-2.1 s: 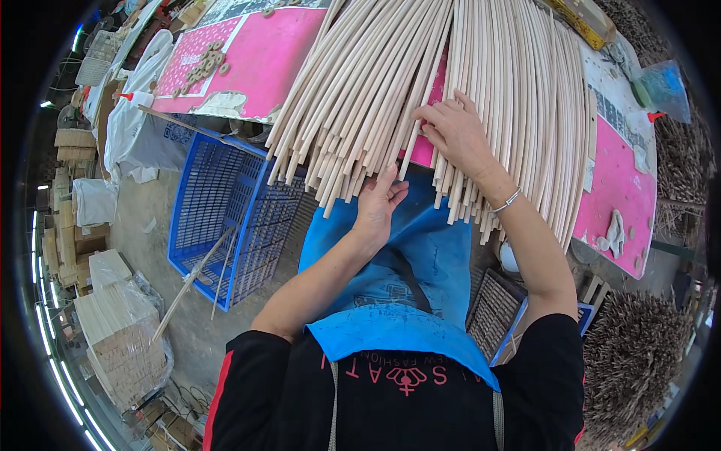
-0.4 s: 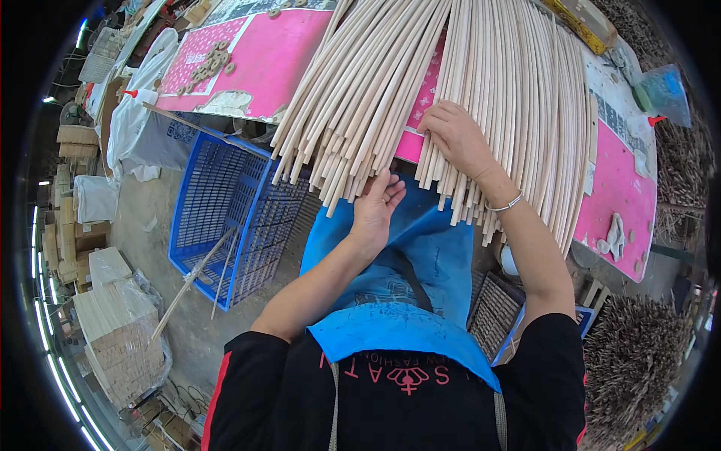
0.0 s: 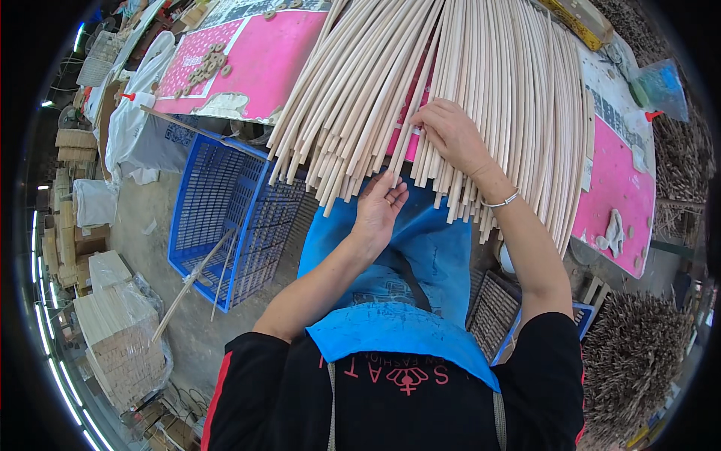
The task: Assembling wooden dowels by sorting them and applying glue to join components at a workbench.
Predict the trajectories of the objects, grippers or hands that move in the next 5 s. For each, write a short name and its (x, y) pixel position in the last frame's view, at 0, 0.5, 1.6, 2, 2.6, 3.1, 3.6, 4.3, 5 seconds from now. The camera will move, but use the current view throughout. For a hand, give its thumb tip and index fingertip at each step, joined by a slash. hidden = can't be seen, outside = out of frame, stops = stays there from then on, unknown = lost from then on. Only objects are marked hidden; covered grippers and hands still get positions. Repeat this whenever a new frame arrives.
smaller bundle of wooden dowels: (360, 79) (360, 79) (352, 46) (335, 59) (328, 61) (328, 61) (328, 61) (328, 61) (332, 49)
left hand: (386, 173)/(392, 175) (404, 180)/(408, 180) (325, 147)/(338, 144) (332, 159)/(345, 157) (336, 156)/(357, 153) (343, 154)/(361, 149) (348, 157)/(359, 153) (244, 61)/(243, 43) (307, 64)/(301, 51)
right hand: (428, 127)/(421, 125) (420, 133)/(416, 128) (322, 104)/(358, 77) (338, 108)/(359, 79) (375, 108)/(392, 90) (465, 176)/(477, 146) (388, 119)/(398, 111) (376, 113)/(381, 115) (348, 106)/(358, 115)

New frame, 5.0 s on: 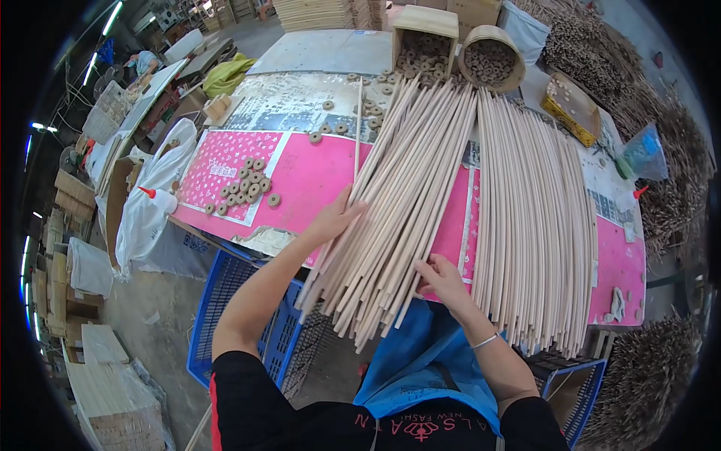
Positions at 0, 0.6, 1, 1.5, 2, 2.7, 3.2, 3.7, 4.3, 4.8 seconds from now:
smaller bundle of wooden dowels: (397, 197) (405, 204) (400, 197) (398, 195) (412, 206) (359, 224) (257, 165) (269, 161) (288, 162) (276, 162)
left hand: (363, 206)/(348, 183) (385, 232)/(360, 199) (372, 230)/(360, 208) (364, 236)/(352, 215) (396, 244)/(380, 205) (348, 307)/(314, 238) (249, 214)/(231, 175) (251, 210)/(245, 177) (260, 199)/(243, 168) (248, 190)/(228, 172)
right hand: (416, 259)/(417, 261) (377, 280)/(389, 265) (362, 269)/(384, 255) (370, 257)/(357, 256) (390, 253)/(393, 239) (344, 314)/(345, 280) (250, 222)/(250, 214) (249, 217)/(268, 201) (283, 237)/(296, 203) (414, 311)/(410, 293)

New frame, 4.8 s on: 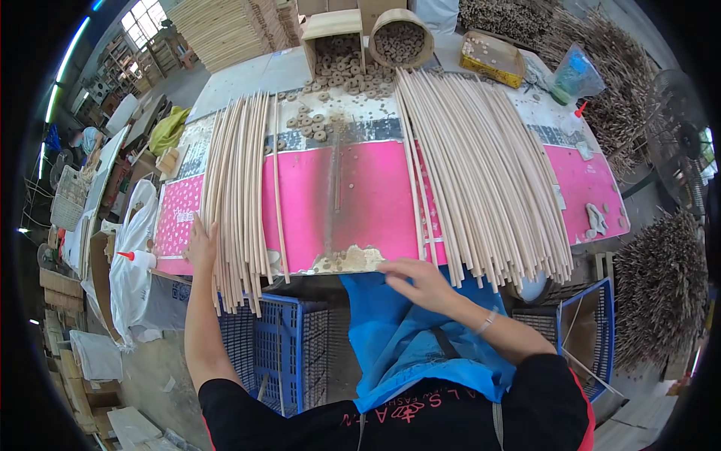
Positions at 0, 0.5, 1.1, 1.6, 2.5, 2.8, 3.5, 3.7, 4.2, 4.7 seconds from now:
larger bundle of wooden dowels: (482, 171) (482, 171) (486, 183) (494, 181) (495, 183) (496, 189) (496, 189) (496, 189) (506, 191) (503, 184)
left hand: (216, 224)/(194, 214) (423, 219)/(403, 188) (452, 200)/(427, 175) (503, 198)/(482, 164) (476, 222)/(478, 194) (463, 302)/(474, 295) (387, 310)/(383, 289) (432, 292)/(428, 281) (470, 254)/(479, 259) (484, 251)/(490, 255)
right hand: (391, 282)/(382, 267) (477, 309)/(472, 299) (563, 265)/(559, 260) (565, 262)/(552, 259) (539, 298)/(534, 292) (498, 305)/(499, 300) (493, 302)/(492, 301) (498, 303)/(497, 302) (531, 283)/(521, 277) (563, 251)/(546, 252)

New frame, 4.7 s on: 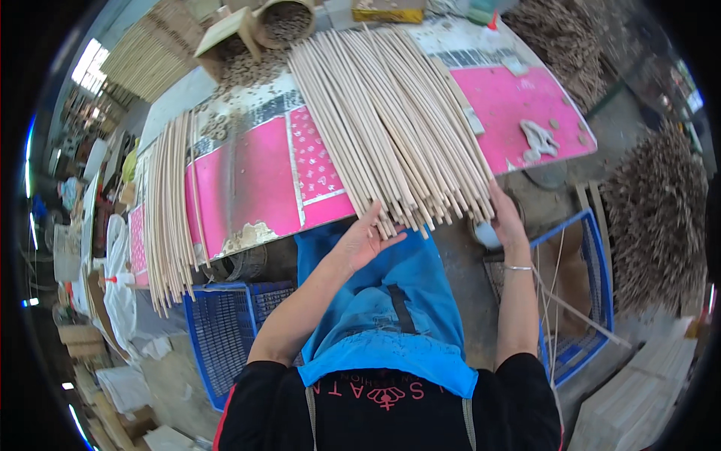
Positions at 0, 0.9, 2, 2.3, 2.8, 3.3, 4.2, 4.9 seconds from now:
larger bundle of wooden dowels: (392, 124) (381, 98) stops
white glue bottle: (125, 280) (125, 280) (125, 280) (125, 280) hidden hidden (128, 282) (110, 290)
red nozzle cap: (112, 278) (112, 278) (112, 278) (112, 278) hidden hidden (115, 281) (98, 288)
small square dish: (515, 65) (515, 65) (515, 65) (515, 65) (510, 74) (360, 92) (273, 182) (269, 182)
left hand: (375, 201)/(394, 204) (348, 205)/(349, 207) outside/(500, 372) (507, 251)/(585, 171) (341, 157)/(345, 144) (335, 217)/(339, 200) (136, 284)/(128, 298) (117, 281)/(111, 287)
right hand: (494, 181)/(476, 187) (512, 218)/(500, 214) (523, 157)/(518, 151) (523, 100)/(524, 94) (506, 86)/(518, 78) (378, 106)/(370, 77) (293, 185)/(298, 143) (301, 148)/(307, 129)

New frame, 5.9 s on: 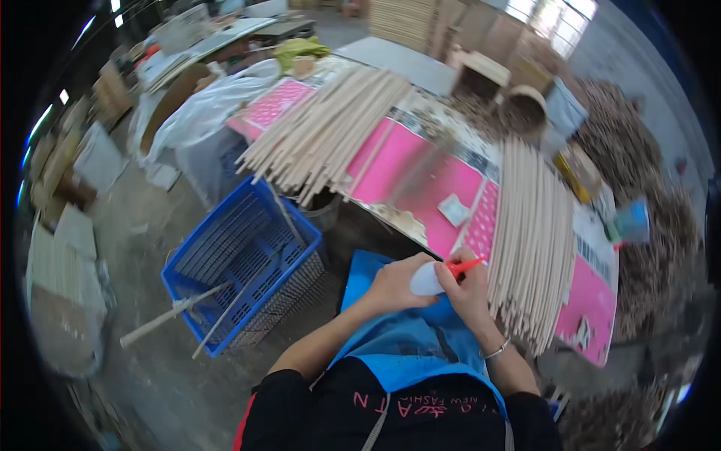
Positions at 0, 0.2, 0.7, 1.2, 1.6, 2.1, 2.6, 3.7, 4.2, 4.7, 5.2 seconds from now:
white glue bottle: (426, 280) (454, 284) (478, 272) (466, 267) (476, 251) (478, 235) (471, 227) (466, 215) (453, 207) (455, 198) (455, 197)
red nozzle cap: (461, 268) (491, 277) (521, 257) (493, 284) (488, 260) (490, 240) hidden (495, 211) (517, 234) (525, 258) (523, 262)
left hand: (437, 299)/(436, 265) (444, 314)/(452, 285) (456, 308)/(467, 280) (440, 276)/(456, 253) (455, 249)/(468, 240) (456, 233)/(468, 224) (448, 228)/(458, 219) (461, 246)/(459, 219) (439, 231)/(437, 201) (429, 202)/(441, 189) (432, 193)/(441, 186)
right hand: (439, 264)/(450, 266) (452, 277)/(460, 282) (473, 262)/(477, 268) (466, 276)/(449, 302) (455, 282)/(464, 281) (464, 259)/(472, 254) (473, 240)/(475, 238) (475, 224)/(475, 208) (491, 249)/(494, 237) (479, 283)/(483, 271) (471, 288)/(475, 275)

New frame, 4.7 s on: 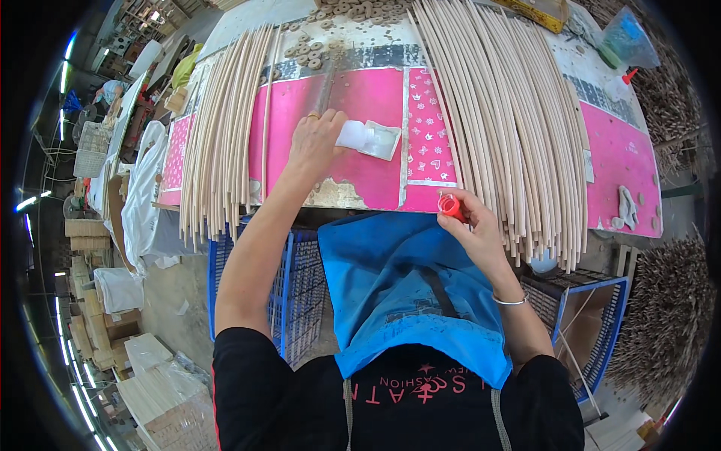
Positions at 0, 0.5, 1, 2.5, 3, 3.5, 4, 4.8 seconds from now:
red nozzle cap: (451, 206) (443, 216) (440, 222) (429, 225) (417, 191) (408, 139) (403, 144) (385, 135)
left hand: (341, 147)/(341, 126) (338, 134)/(340, 120) (339, 121)/(344, 120) (355, 150)/(340, 123) (352, 149)/(341, 118) (350, 152)/(346, 119) (340, 158)/(337, 123) (356, 155)/(347, 121)
right hand: (440, 219)/(442, 196) (433, 230)/(434, 206) (430, 236)/(431, 212) (420, 238)/(421, 215) (406, 200)/(408, 172) (397, 148)/(399, 127) (393, 155)/(396, 135) (377, 147)/(377, 127)

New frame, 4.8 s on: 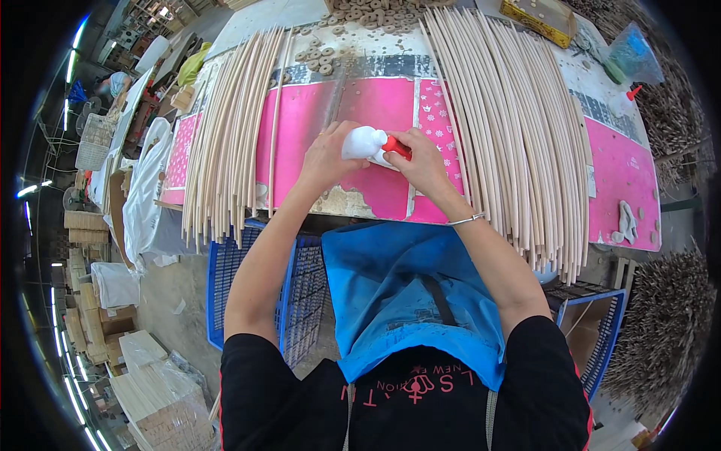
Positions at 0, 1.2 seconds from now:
white glue bottle: (360, 143) (360, 175)
red nozzle cap: (394, 145) (383, 173)
left hand: (365, 164)/(358, 129) (365, 197)/(364, 159)
right hand: (386, 157)/(387, 137) (389, 185)/(382, 166)

